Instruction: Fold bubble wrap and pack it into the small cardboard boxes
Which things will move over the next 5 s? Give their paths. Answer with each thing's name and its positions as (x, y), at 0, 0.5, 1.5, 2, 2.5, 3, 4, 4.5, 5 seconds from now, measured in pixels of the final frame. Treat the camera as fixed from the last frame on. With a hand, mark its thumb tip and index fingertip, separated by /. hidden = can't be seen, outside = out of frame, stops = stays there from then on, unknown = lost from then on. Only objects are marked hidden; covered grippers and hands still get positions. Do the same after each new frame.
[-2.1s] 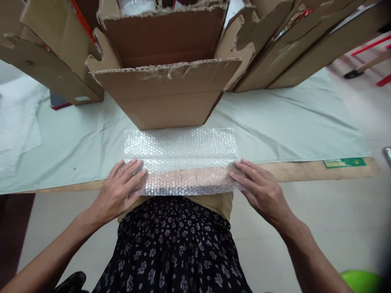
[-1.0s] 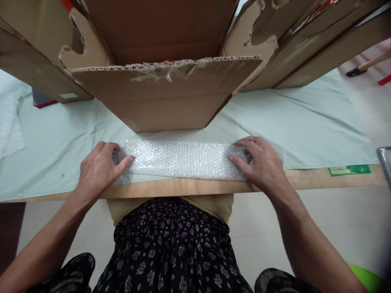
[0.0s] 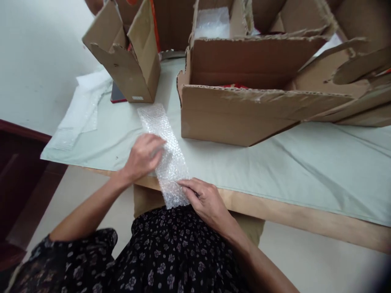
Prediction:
long bubble wrap sheet: (166, 155) (165, 144) (168, 150) (169, 154) (173, 162) (180, 156) hidden hidden (221, 129)
cardboard box with red snack packets: (250, 94) (250, 94) (250, 94) (250, 94) (250, 94) (250, 94) (241, 97) (249, 100) (246, 100)
left hand: (162, 147)/(167, 141) (154, 172)/(146, 148) (157, 184)/(163, 178) (156, 173)/(158, 163) (159, 176)/(161, 169) (155, 170)/(150, 156) (201, 107)/(211, 89) (199, 126)/(214, 116) (191, 133)/(177, 102)
right hand: (184, 187)/(173, 184) (175, 159)/(172, 149) (176, 176)/(170, 178) (179, 180)/(173, 174) (181, 175)/(178, 168) (180, 165)/(177, 158) unknown

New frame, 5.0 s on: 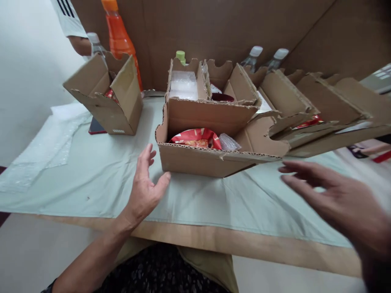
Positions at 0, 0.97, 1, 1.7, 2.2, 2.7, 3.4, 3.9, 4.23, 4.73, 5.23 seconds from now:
cardboard box with red snack packets: (211, 145) (167, 171) (166, 171) (153, 146) (151, 138) (145, 114) (149, 102) (145, 99) stops
left hand: (167, 171)/(153, 143) (133, 189)/(123, 171) (131, 184)/(122, 166) unknown

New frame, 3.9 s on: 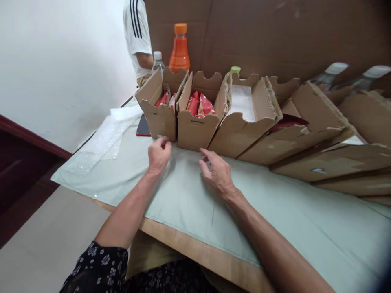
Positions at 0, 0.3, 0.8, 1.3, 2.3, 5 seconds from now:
cardboard box with white label and snacks: (161, 106) (161, 106) (161, 106) (161, 106) (161, 106) (271, 164)
left hand: (167, 142)/(168, 139) (143, 138)/(146, 133) (143, 125)/(144, 122) (153, 122)/(150, 119) (146, 114)/(149, 93) (138, 119)/(127, 121)
right hand: (200, 160)/(196, 147) (163, 137)/(157, 123) (168, 162)/(164, 163) (170, 162)/(167, 163) (170, 161)/(166, 163) (267, 199)/(272, 200)

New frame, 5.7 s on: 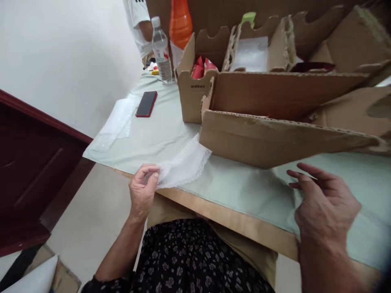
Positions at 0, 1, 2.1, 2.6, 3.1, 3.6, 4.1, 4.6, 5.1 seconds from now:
square bubble wrap sheet: (182, 165) (213, 215) (232, 205) (240, 216) (239, 204) (237, 203) (232, 214) (234, 210) (241, 208)
left hand: (156, 171)/(157, 170) (169, 187)/(177, 191) (229, 212)/(241, 193) (183, 226)/(210, 205) (207, 194)/(208, 194) (202, 193)/(197, 192) (222, 173)/(229, 171) (211, 257)/(229, 244) (223, 221)/(232, 212)
right hand: (295, 175)/(300, 167) (265, 239)/(263, 242) (302, 264)/(293, 234) (292, 261)/(275, 246) (279, 219)/(278, 224) (267, 204)/(274, 197) (241, 256)/(251, 227) (245, 252)/(236, 232) (270, 269)/(279, 255)

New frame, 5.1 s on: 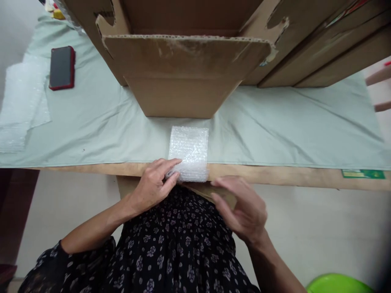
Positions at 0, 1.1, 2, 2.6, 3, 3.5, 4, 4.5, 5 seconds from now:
cardboard box with white label and snacks: (186, 50) (186, 50) (186, 50) (186, 50) (183, 46) (182, 47) (178, 46) (176, 27) (189, 57)
square bubble wrap sheet: (189, 155) (184, 148) (201, 172) outside (260, 11) (207, 42) (208, 53) (210, 62) (210, 62)
left hand: (176, 172)/(182, 161) (171, 154)/(169, 141) (189, 176)/(196, 166) (164, 86)/(157, 16) (151, 83)/(157, 79) (150, 97)/(158, 98) (152, 102)/(158, 103) (138, 107)/(110, 64) (164, 105)/(148, 81)
right hand: (212, 191)/(213, 177) (192, 160)/(187, 149) (202, 185)/(197, 157) unknown

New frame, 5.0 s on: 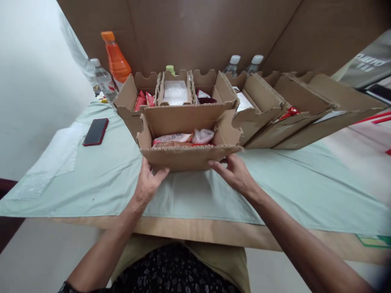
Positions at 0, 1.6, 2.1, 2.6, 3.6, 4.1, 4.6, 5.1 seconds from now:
cardboard box with white label and snacks: (188, 140) (104, 147) (107, 128) (108, 111) (108, 119) stops
small bubble wrap piece: hidden hidden hidden hidden (360, 105) (360, 105) (336, 101) (389, 102)
right hand: (209, 160)/(212, 158) (138, 172)/(133, 151) (139, 165)/(138, 146) (142, 164)/(137, 147) (165, 215)/(158, 202) outside (320, 105)/(348, 106) (359, 161)/(341, 172)

